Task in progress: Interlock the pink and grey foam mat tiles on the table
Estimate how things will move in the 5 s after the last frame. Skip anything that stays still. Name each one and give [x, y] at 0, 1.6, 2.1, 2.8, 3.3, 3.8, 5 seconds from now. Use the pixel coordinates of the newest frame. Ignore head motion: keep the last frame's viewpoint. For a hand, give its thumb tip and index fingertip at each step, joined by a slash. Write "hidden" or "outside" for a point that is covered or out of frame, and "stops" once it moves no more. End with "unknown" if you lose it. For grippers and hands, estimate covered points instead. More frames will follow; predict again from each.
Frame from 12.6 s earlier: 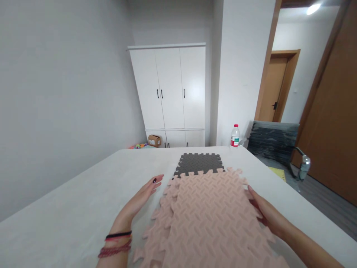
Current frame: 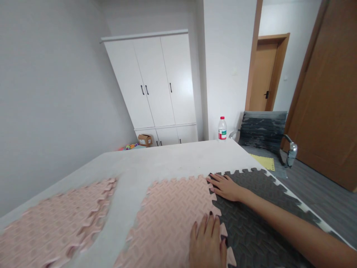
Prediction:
pink foam mat tile: [59, 219] [59, 219] [129, 177] [190, 141] [232, 157] [228, 158] [227, 157]
left hand: [217, 242]/[219, 219] [144, 240]/[142, 221] unknown
right hand: [211, 189]/[206, 179] [212, 209]/[210, 186] [214, 211]/[209, 187] [244, 146]/[232, 146] [263, 159]/[262, 158] [258, 166]/[257, 162] [248, 168]/[255, 165]

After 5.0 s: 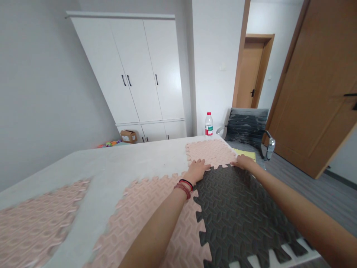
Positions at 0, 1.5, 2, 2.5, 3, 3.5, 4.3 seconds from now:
pink foam mat tile: [36, 222] [36, 222] [81, 179] [108, 154] [174, 162] [159, 157] [162, 160]
right hand: [231, 163]/[237, 160] [225, 165]/[236, 164] stops

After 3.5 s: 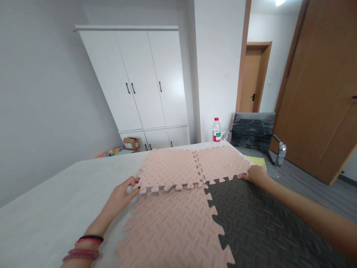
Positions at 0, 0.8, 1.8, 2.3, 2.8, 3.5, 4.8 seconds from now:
left hand: [139, 188]/[133, 189] [144, 194]/[141, 197] [153, 202]/[162, 194] [155, 207]/[166, 196] [158, 203]/[168, 196] stops
right hand: [239, 174]/[252, 174] [240, 174]/[252, 175] [239, 174]/[244, 171] [182, 205]/[178, 193] [179, 212]/[179, 190] [200, 174]/[199, 171] [195, 157]/[195, 156]

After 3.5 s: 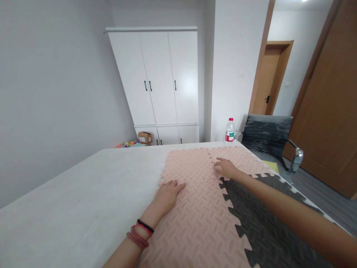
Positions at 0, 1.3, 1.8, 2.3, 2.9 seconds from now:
pink foam mat tile: [194, 224] [194, 224] [194, 224] [194, 224] [194, 216]
grey foam mat tile: [268, 219] [268, 219] [268, 219] [268, 219] [268, 205]
left hand: [176, 191]/[186, 185] [177, 190]/[186, 185] [179, 189]/[187, 183] [177, 188]/[182, 186] [165, 181]/[167, 176]
right hand: [216, 169]/[214, 166] [209, 154]/[208, 153] [207, 155]/[207, 151] unknown

